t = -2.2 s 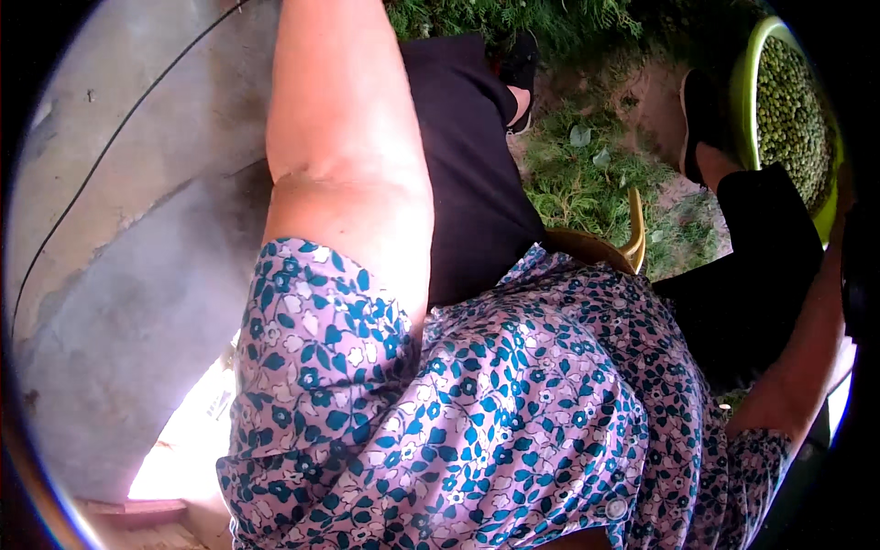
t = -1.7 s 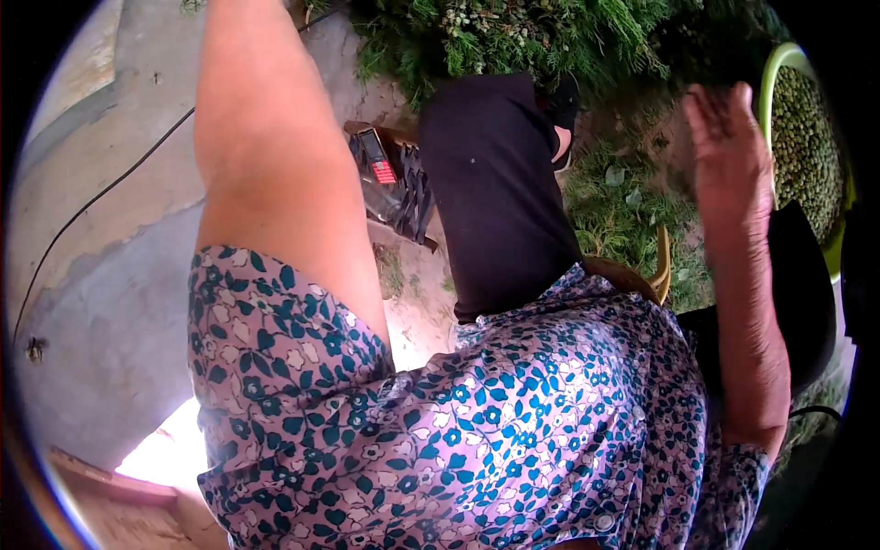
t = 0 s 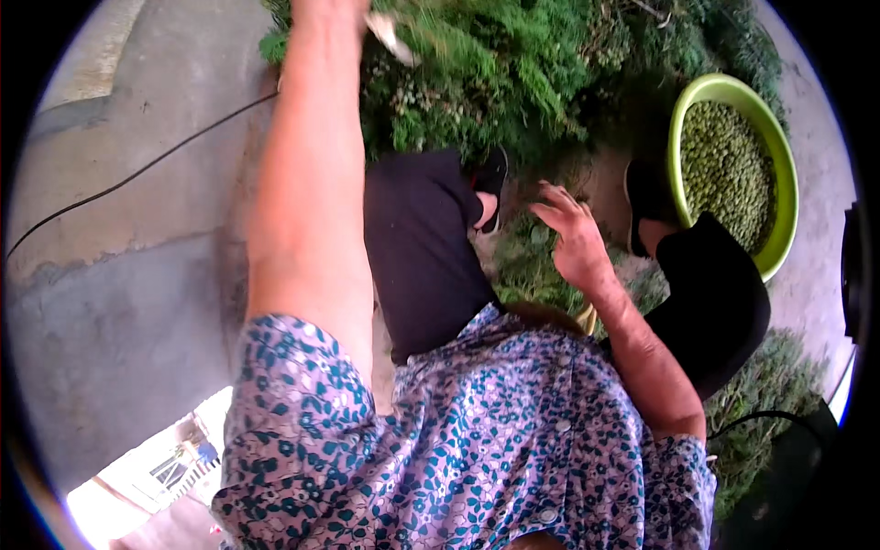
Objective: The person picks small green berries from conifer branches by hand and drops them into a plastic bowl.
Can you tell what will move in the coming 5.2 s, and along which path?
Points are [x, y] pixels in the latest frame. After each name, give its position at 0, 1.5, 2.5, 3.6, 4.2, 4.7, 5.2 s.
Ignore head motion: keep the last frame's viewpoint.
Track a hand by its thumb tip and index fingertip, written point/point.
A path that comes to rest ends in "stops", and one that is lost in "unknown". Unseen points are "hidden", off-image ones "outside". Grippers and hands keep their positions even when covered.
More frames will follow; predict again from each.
forked conifer branch with green berries: [437, 34] [587, 197] [564, 159] [605, 170] [597, 169] stops
left hand: outside [593, 214]/[603, 191] [538, 146]/[542, 158] [479, 156]/[455, 135] [576, 231]/[558, 215] [567, 225]/[557, 207] [568, 229]/[570, 215]
right hand: [567, 236]/[537, 198] [688, 169]/[673, 161] [766, 192]/[745, 162] [565, 219]/[571, 206] [570, 217]/[570, 193] [577, 209]/[576, 186] [607, 194]/[604, 183]

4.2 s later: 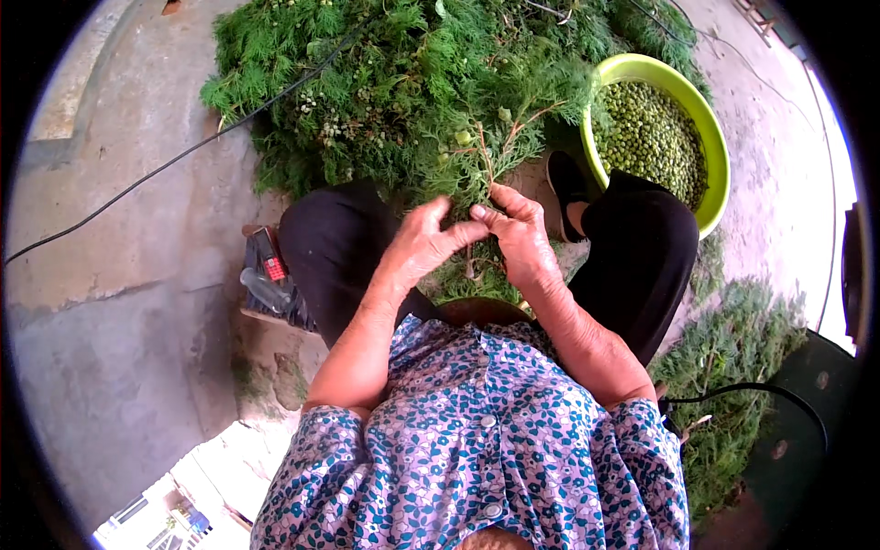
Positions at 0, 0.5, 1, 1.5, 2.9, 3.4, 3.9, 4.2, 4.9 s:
forked conifer branch with green berries: [492, 158] [488, 154] [484, 156] [480, 166] [465, 138] [451, 132] [470, 138] [475, 140] [488, 162]
left hand: [482, 222]/[465, 213] [472, 218]/[461, 205] [471, 220]/[471, 207] [468, 238]/[469, 212] [453, 211]/[456, 186] [444, 210]/[455, 192] [453, 223]/[450, 189] [439, 206]/[455, 196] [457, 212]/[469, 220]
right hand: [475, 210]/[472, 188] [481, 201]/[478, 181] [507, 178]/[503, 169] [467, 226]/[459, 203] [469, 206]/[463, 205] [480, 204]/[465, 203] [494, 210]/[478, 195] [498, 173]/[492, 172] [483, 190]/[487, 182]

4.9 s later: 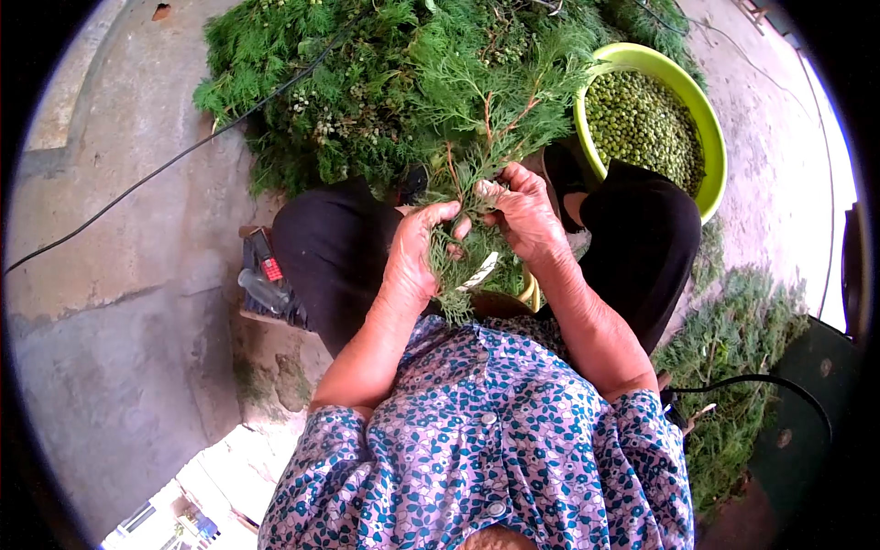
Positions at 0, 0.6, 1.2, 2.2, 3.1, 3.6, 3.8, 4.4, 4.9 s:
forked conifer branch with green berries: [480, 155] [446, 145] [462, 148] [463, 161] [476, 166] [461, 163] [468, 163] [472, 159] [470, 152]
left hand: [450, 207]/[463, 215] [425, 208]/[440, 217] [434, 206]/[437, 234] [422, 216]/[436, 223] [437, 218]/[446, 230] [435, 222]/[447, 215] [443, 219]/[452, 214] [460, 217]/[456, 200] [461, 215]/[460, 208]
right hand: [476, 184]/[480, 176] [510, 164]/[507, 157] [488, 171]/[484, 155] [530, 162]/[534, 154] [514, 169]/[519, 164] [680, 143]/[664, 134] [704, 152]/[692, 147] [472, 188]/[473, 187] [488, 190]/[489, 189]

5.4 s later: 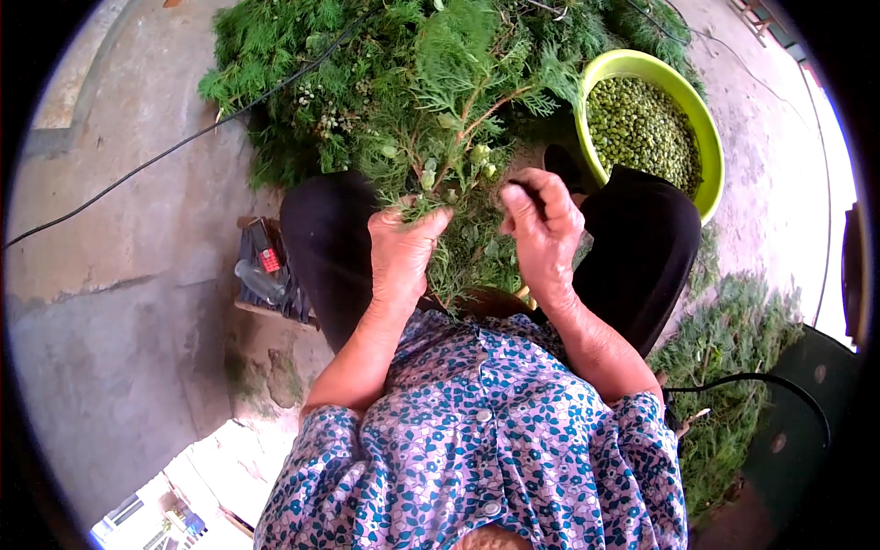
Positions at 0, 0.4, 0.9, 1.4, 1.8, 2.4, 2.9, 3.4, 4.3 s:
forked conifer branch with green berries: [454, 148] [472, 160] [480, 158] [471, 161] [463, 154] [471, 160] [469, 163] [467, 163] [479, 166]
left hand: [449, 213]/[442, 200] [459, 218]/[453, 224] [467, 216]/[464, 217] [462, 220]/[456, 206] [464, 226]/[457, 214] [467, 231]/[456, 179] [462, 215]/[452, 197] [457, 207]/[449, 198] [465, 214]/[461, 192]
right hand: [507, 189]/[512, 181] [466, 206]/[464, 204] [496, 183]/[488, 198] [475, 209]/[470, 187] [505, 180]/[496, 190] [483, 221]/[474, 202] [520, 178]/[511, 178] [520, 171]/[503, 175] [483, 196]/[487, 190]

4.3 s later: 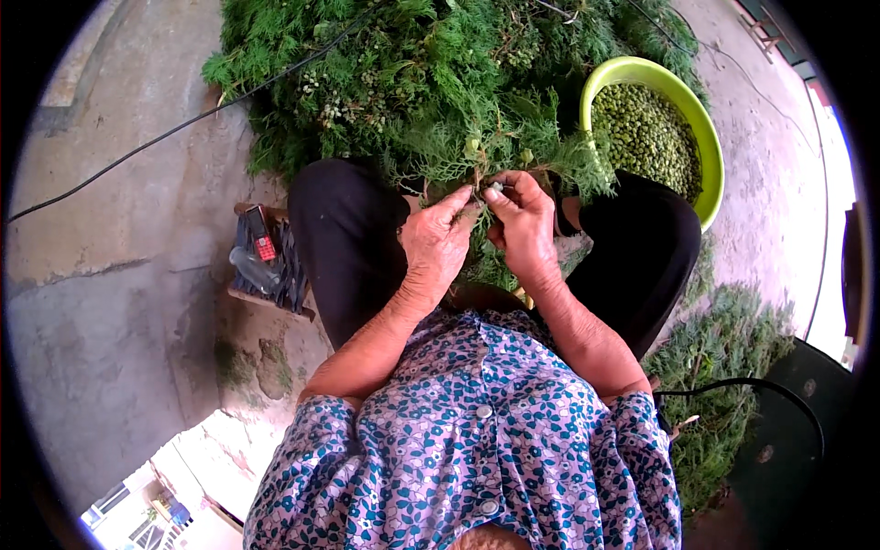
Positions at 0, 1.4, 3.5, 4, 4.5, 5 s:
forked conifer branch with green berries: [485, 162] [492, 173] [463, 171] [475, 161] stops
left hand: [468, 209]/[466, 187] [481, 216]/[472, 208] [452, 208]/[445, 201] [462, 208]/[449, 195] [461, 217]/[452, 201] [455, 222]/[453, 201]
right hand: [488, 192]/[492, 187] [495, 216]/[493, 193] [704, 135]/[682, 129] [626, 145]/[620, 130] [551, 160]/[544, 138] [502, 169]/[504, 160]

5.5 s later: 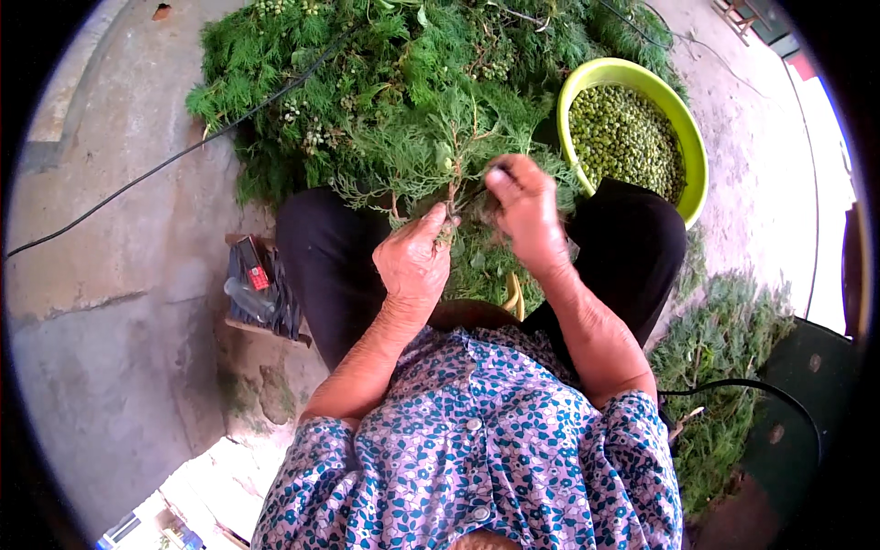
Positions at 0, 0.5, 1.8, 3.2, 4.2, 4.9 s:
forked conifer branch with green berries: [457, 165] [444, 126] [443, 146] [449, 163] [442, 160] [440, 160]
left hand: [445, 225]/[441, 208] [417, 159]/[415, 153] [409, 184]/[422, 205] [422, 196]/[433, 215] [424, 209]/[433, 224] [417, 203]/[426, 221]
right hand: [489, 175]/[489, 173] [549, 143]/[543, 144] [482, 157]/[479, 142] [517, 171]/[508, 159] [454, 180]/[454, 167] [493, 182]/[488, 173]

